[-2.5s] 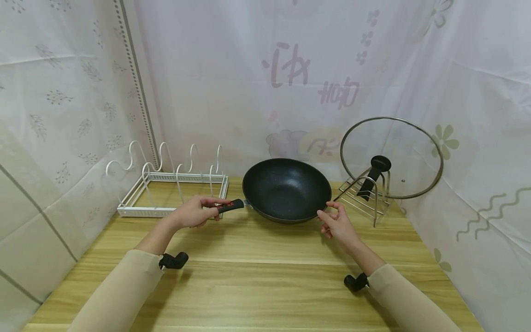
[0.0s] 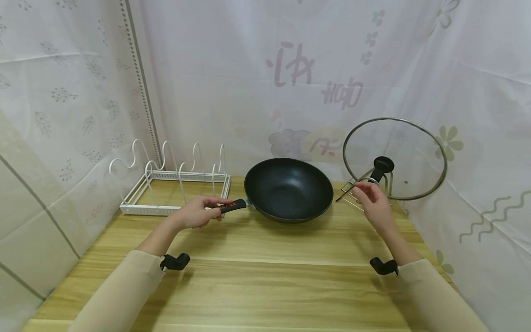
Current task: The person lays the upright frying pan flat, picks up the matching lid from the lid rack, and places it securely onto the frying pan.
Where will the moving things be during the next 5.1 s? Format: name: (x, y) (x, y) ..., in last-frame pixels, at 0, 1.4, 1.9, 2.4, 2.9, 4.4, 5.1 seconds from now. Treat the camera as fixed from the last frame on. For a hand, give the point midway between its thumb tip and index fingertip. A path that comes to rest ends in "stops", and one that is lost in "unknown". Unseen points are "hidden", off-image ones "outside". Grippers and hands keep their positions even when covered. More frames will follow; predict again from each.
glass pan lid with black handle: (394, 160) (394, 160) (394, 159) (394, 158) (398, 158) (424, 136) (414, 127)
right hand: (350, 188) (371, 174) (366, 170) (367, 170) (372, 169) (393, 151) (385, 144)

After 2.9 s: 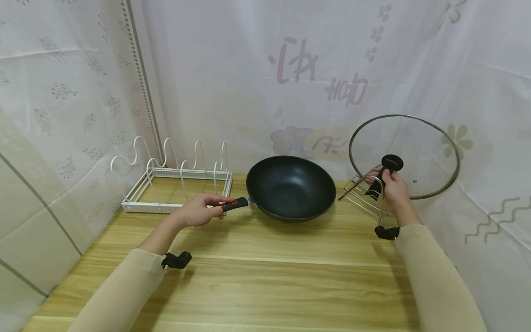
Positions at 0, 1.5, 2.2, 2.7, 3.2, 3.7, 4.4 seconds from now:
glass pan lid with black handle: (403, 157) (430, 135) (420, 125) (407, 130) (389, 137) (377, 142) (352, 149)
right hand: (375, 168) (398, 150) (390, 142) (382, 142) (375, 142) (366, 144) (342, 148)

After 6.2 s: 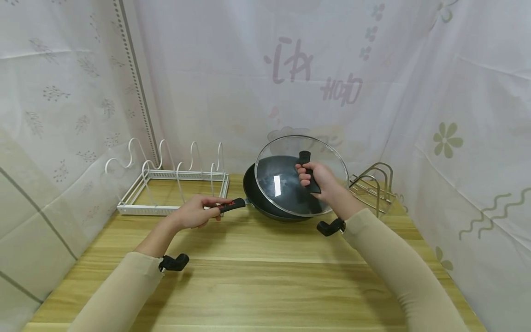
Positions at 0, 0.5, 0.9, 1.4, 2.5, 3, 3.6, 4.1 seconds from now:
glass pan lid with black handle: (302, 175) (299, 176) (297, 178) (293, 180) (288, 185) stops
right hand: (294, 165) (291, 164) (288, 164) (284, 167) (279, 171) stops

